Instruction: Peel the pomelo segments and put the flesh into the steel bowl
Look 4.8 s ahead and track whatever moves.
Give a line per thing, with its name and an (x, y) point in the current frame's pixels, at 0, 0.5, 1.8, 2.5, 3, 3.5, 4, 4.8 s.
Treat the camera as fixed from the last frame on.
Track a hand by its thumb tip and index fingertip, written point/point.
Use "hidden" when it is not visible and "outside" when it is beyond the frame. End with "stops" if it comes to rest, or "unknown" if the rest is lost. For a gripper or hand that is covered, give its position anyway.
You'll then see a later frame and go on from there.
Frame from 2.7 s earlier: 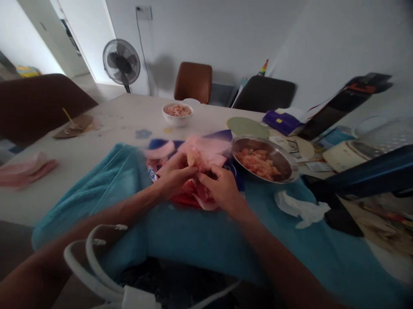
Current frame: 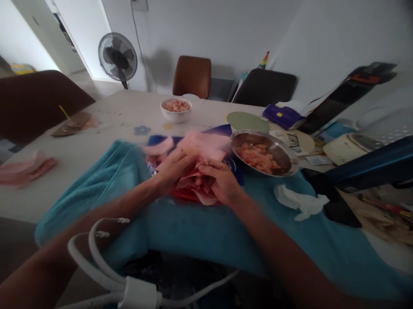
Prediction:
left hand: (203, 153)/(201, 164) (201, 161)/(203, 168) (197, 157)/(201, 161) (195, 170)/(200, 172) (193, 170)/(201, 163) (193, 170)/(193, 174) (197, 168)/(201, 165) (188, 173)/(190, 173)
right hand: (197, 166)/(199, 169) (196, 162)/(201, 173) (206, 159)/(204, 169) (197, 168)/(191, 155) (200, 171)/(192, 168) (206, 164)/(208, 165) (260, 137)/(260, 140) (195, 168)/(190, 170)

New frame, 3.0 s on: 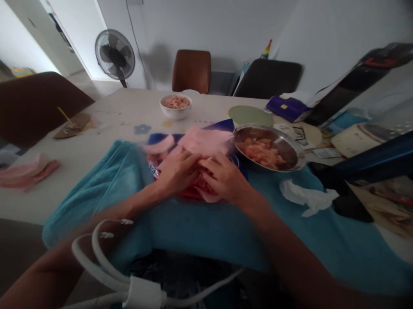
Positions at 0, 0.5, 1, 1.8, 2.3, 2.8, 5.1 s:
pink pomelo segment: (199, 160) (200, 160) (198, 161) (198, 160) (198, 161) (199, 161) (191, 157)
left hand: (195, 168)/(203, 161) (195, 167)/(195, 172) (198, 166)/(203, 163) (190, 171)/(191, 171) (196, 168)/(197, 170) (200, 168)/(202, 162) (185, 136)/(205, 155)
right hand: (202, 169)/(194, 166) (208, 161)/(210, 163) (264, 132)/(264, 135) (197, 166)/(192, 167) (205, 164)/(203, 168) (263, 132)/(262, 134) (222, 148)/(218, 150)

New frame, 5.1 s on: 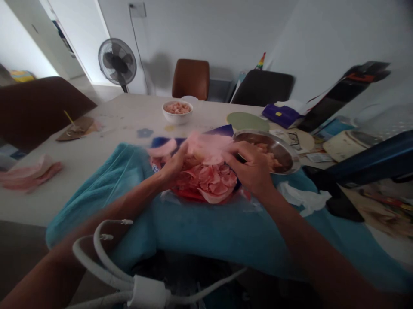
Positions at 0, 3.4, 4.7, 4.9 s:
left hand: (189, 140)/(207, 158) (197, 158)/(196, 163) (198, 165)/(188, 167) (198, 166)/(189, 168)
right hand: (224, 152)/(220, 154) (204, 164)/(198, 160) (268, 140)/(264, 140) (269, 144)/(269, 151)

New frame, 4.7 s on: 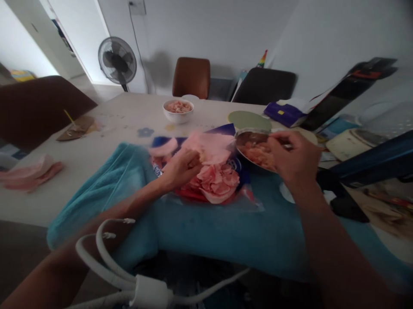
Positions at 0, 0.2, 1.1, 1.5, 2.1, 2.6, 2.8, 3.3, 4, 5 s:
pink pomelo segment: (201, 158) (200, 158) (200, 158) (199, 156) (199, 158) (200, 156) (200, 156) (197, 155) (204, 159) (211, 156)
left hand: (199, 165)/(189, 167) (199, 166)/(190, 168) (196, 168)/(200, 168) (202, 164)/(201, 164) (202, 158)/(199, 167) (199, 159)/(203, 160) (200, 159)/(201, 160) (199, 157)/(197, 159) (202, 161)/(200, 162) (193, 157)/(197, 151)
right hand: (271, 139)/(267, 139) (271, 143)/(271, 150) (206, 158)/(211, 165) (241, 140)/(242, 143) (256, 141)/(252, 144) (201, 155)/(203, 157) (204, 154)/(203, 157) (201, 152)/(201, 155) (205, 156)/(206, 158) (231, 137)/(234, 141)

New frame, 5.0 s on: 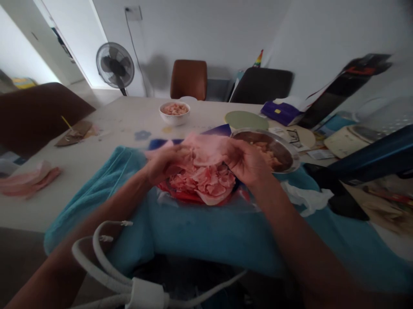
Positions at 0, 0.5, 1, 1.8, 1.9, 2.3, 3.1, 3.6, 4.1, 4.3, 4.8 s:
pink pomelo segment: (205, 157) (211, 152) (216, 154) (217, 156) (215, 157) (208, 152) (207, 157) (209, 156) (209, 157) (208, 156) (206, 152)
left hand: (187, 159)/(191, 152) (203, 160)/(208, 149) (210, 162)/(210, 153) (210, 168)/(213, 173) (207, 165)/(211, 169) (210, 151)/(208, 150) (207, 154)/(206, 154) (212, 154)/(205, 156) (209, 159)/(204, 159) (206, 154)/(201, 154) (203, 153)/(201, 153)
right hand: (225, 137)/(228, 141) (231, 137)/(232, 138) (232, 137)/(232, 139) (220, 144)/(222, 147) (220, 144)/(220, 145) (210, 149)/(210, 152) (211, 150)/(211, 153) (215, 155)/(213, 161) (214, 158)/(218, 162) (217, 154)/(219, 159) (218, 152)/(214, 155)

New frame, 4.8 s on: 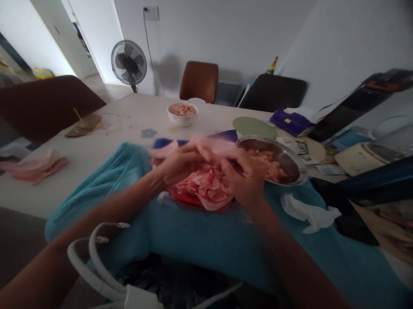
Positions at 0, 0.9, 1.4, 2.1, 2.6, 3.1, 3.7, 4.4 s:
left hand: (208, 158)/(205, 158) (217, 167)/(213, 161) (218, 166)/(213, 163) (213, 162)/(209, 162) (212, 162)/(208, 158) (212, 163)/(211, 158) (209, 167)/(209, 166) (214, 172)/(209, 172)
right hand: (223, 158)/(218, 160) (224, 164)/(217, 168) (222, 165)/(220, 168) (216, 166)/(210, 158) (212, 159)/(212, 163) (213, 158)/(215, 162) (211, 158)/(208, 160) (213, 156)/(213, 167)

